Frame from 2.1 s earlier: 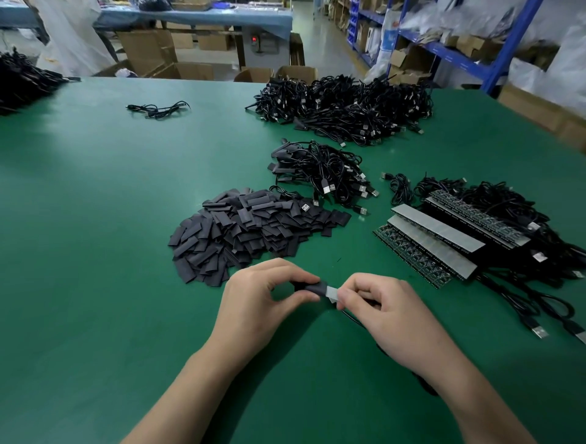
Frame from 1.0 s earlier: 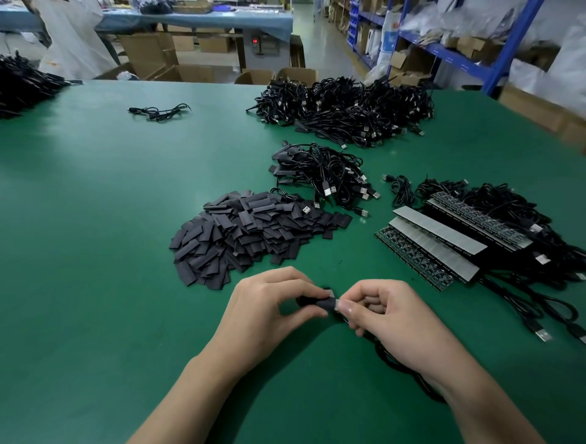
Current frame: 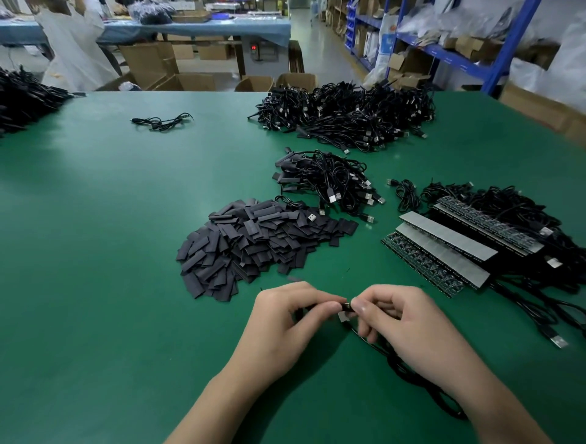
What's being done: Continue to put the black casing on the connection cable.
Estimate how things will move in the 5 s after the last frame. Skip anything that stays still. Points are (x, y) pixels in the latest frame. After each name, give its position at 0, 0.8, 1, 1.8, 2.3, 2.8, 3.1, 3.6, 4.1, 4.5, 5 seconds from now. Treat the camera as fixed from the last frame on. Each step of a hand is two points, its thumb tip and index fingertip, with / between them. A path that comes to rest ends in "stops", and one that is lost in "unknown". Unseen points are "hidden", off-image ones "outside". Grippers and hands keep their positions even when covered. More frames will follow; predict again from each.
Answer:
black USB cable with small circuit board: (359, 309) (361, 314) (362, 315) (362, 312) (366, 309) (370, 309) (375, 309) (375, 309) (376, 285) hidden hidden
flat black casing sleeve: (320, 308) (325, 311) (326, 312) (323, 310) (332, 304) (331, 285) (334, 288) (334, 291) (325, 245) hidden hidden
left hand: (333, 302)/(343, 302) (341, 311)/(337, 299) (342, 313)/(339, 301) (337, 316)/(336, 300) (331, 309)/(330, 294) (324, 291)/(317, 276) (330, 293)/(320, 281) (323, 287)/(321, 286) (288, 265)/(290, 258) (292, 272)/(298, 266) (296, 274)/(303, 271)
right hand: (352, 301)/(349, 315) (349, 309)/(349, 317) (348, 312)/(349, 321) (350, 309)/(344, 315) (350, 302)/(347, 309) (346, 300)/(343, 304) (344, 299)/(345, 305) (344, 301)/(343, 303) (361, 285)/(360, 292) (331, 126)/(339, 120) (344, 237)/(360, 226)

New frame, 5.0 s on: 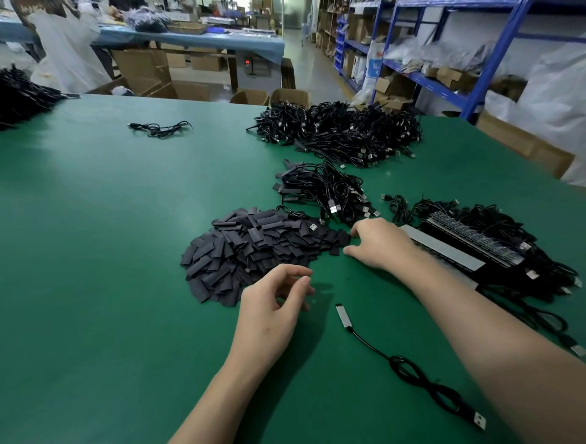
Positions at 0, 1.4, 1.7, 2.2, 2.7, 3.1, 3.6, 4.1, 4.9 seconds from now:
black USB cable with small circuit board: (412, 373) (347, 315) (350, 300) (347, 304) (349, 317) (352, 317) (351, 322) (366, 322) (372, 330)
flat black casing sleeve: hidden (317, 282) (317, 286) (325, 299) (330, 315) (330, 314) (334, 320) (330, 303) (334, 293)
left hand: (304, 280)/(311, 277) (319, 290)/(320, 272) (320, 295)/(319, 279) (327, 305)/(325, 291) (334, 321)/(340, 306) (332, 319)/(338, 304) (336, 325)/(343, 309) (330, 308)/(326, 287) (324, 295)/(320, 281)
right hand: (343, 247)/(358, 237) (335, 312)/(349, 315) (347, 301)/(354, 304) (344, 300)/(350, 310) (340, 312)/(346, 306) (348, 316)/(356, 325) (343, 319)/(349, 330) (345, 311)/(344, 318) (343, 306)/(338, 306)

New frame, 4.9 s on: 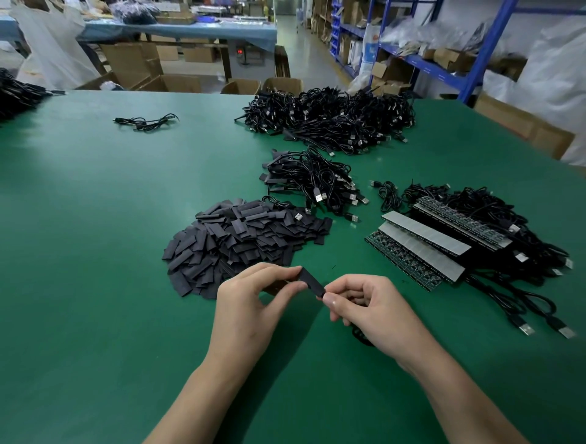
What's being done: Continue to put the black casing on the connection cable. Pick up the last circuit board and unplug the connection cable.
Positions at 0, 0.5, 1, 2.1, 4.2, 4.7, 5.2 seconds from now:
black USB cable with small circuit board: (350, 319) (348, 317) (333, 300) hidden hidden hidden hidden
flat black casing sleeve: (311, 282) (313, 280) (282, 263) (275, 150) stops
green circuit board strip with cables: (464, 222) (464, 222) (464, 222) (441, 211) hidden hidden (507, 221)
left hand: (303, 285)/(299, 271) (307, 283)/(302, 268) (263, 258)/(264, 256) (294, 269)/(302, 273) unknown
right hand: (322, 295)/(317, 296) (322, 295)/(321, 298) (320, 306)/(321, 297) (437, 222)/(458, 215) unknown

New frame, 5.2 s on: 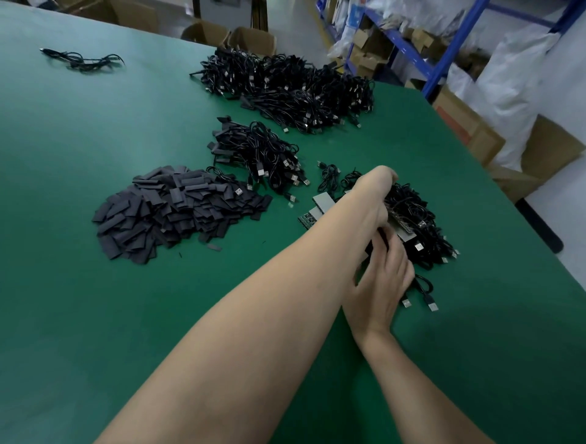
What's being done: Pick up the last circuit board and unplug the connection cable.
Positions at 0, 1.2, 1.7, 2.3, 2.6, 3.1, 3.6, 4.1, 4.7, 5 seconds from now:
green circuit board strip with cables: (396, 220) (397, 215) (386, 215) (383, 215) (384, 215) (382, 209) (388, 206) (397, 191) (410, 191) (421, 189)
circuit board strip with cables: hidden hidden hidden hidden hidden hidden (370, 195) (391, 209) (398, 198) (403, 200)
left hand: (384, 186)/(373, 195) (402, 185)/(391, 193) (393, 207)/(378, 205) (373, 216)/(376, 215) (372, 212)/(373, 203) (371, 212)/(368, 203) (384, 212)/(387, 214) (388, 206)/(382, 210) (403, 214)/(402, 224) (407, 211)/(405, 215)
right hand: (358, 262)/(379, 227) (353, 265)/(379, 230) (346, 264)/(368, 237) (346, 269)/(365, 237) (344, 266)/(366, 235) (349, 266)/(368, 234) (385, 225)/(397, 207) (401, 197)/(402, 193) (416, 198)/(421, 195) (421, 193)/(428, 185)

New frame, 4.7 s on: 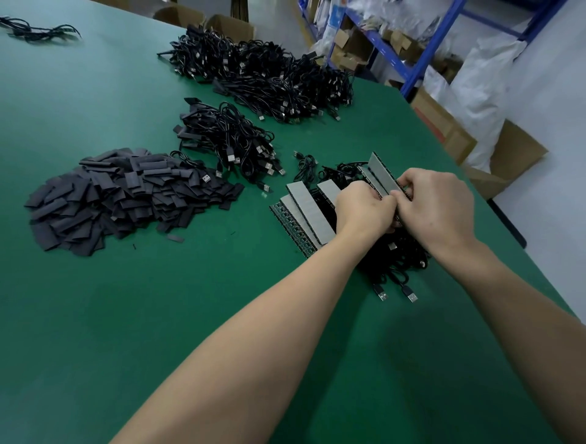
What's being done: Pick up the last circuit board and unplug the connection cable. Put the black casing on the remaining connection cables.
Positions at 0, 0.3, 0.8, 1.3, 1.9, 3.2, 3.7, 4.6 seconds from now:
circuit board strip with cables: (311, 213) (311, 213) (311, 213) (310, 211) (354, 143) (204, 233) stops
green circuit board strip with cables: (388, 181) (399, 179) (385, 182) (355, 192) hidden (354, 209) stops
circuit board strip with cables: (375, 186) (381, 188) (374, 193) hidden hidden (349, 212) stops
left hand: (381, 204)/(379, 213) (385, 201)/(383, 204) (377, 197)/(378, 209) (310, 206)/(297, 199) (359, 157)/(351, 149) (161, 202)/(163, 239) (207, 235)/(219, 230) (148, 199)/(148, 240)
right hand: (394, 187)/(399, 185) (400, 182)/(406, 175) (390, 183)/(392, 177) (338, 223)/(342, 194) (392, 190)/(379, 186) (251, 225)/(254, 233) (247, 221)/(241, 229) (260, 217)/(245, 224)

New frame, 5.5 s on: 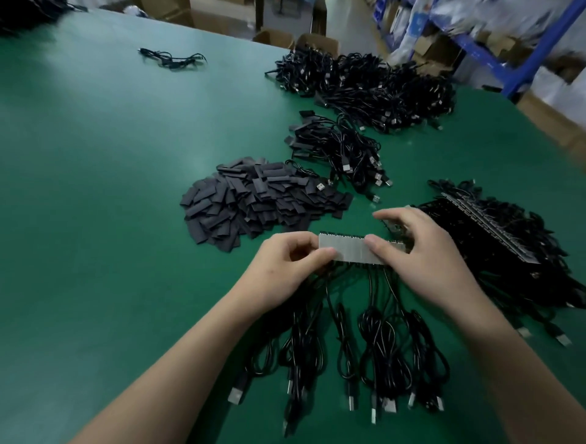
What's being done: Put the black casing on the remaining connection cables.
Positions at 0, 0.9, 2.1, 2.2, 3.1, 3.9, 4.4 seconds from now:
circuit board strip with cables: (357, 249) (343, 266) (350, 274) stops
black USB cable with small circuit board: hidden (316, 276) (344, 263) (344, 263) (349, 274) (358, 258) (414, 184)
flat black casing sleeve: hidden hidden (304, 207) (303, 206) (323, 248) (308, 241) (314, 250)
left hand: (335, 248)/(329, 267) (326, 234)/(314, 269) (308, 206)/(308, 195) (306, 202)/(308, 196) (316, 233)/(313, 227) (316, 254)/(316, 232) (323, 261)/(323, 240)
right hand: (367, 235)/(370, 216) (331, 248)/(325, 258) (354, 240)/(349, 247) (355, 239)/(342, 244) (326, 251)/(321, 256) (349, 245)/(360, 255) (423, 190)/(400, 201)

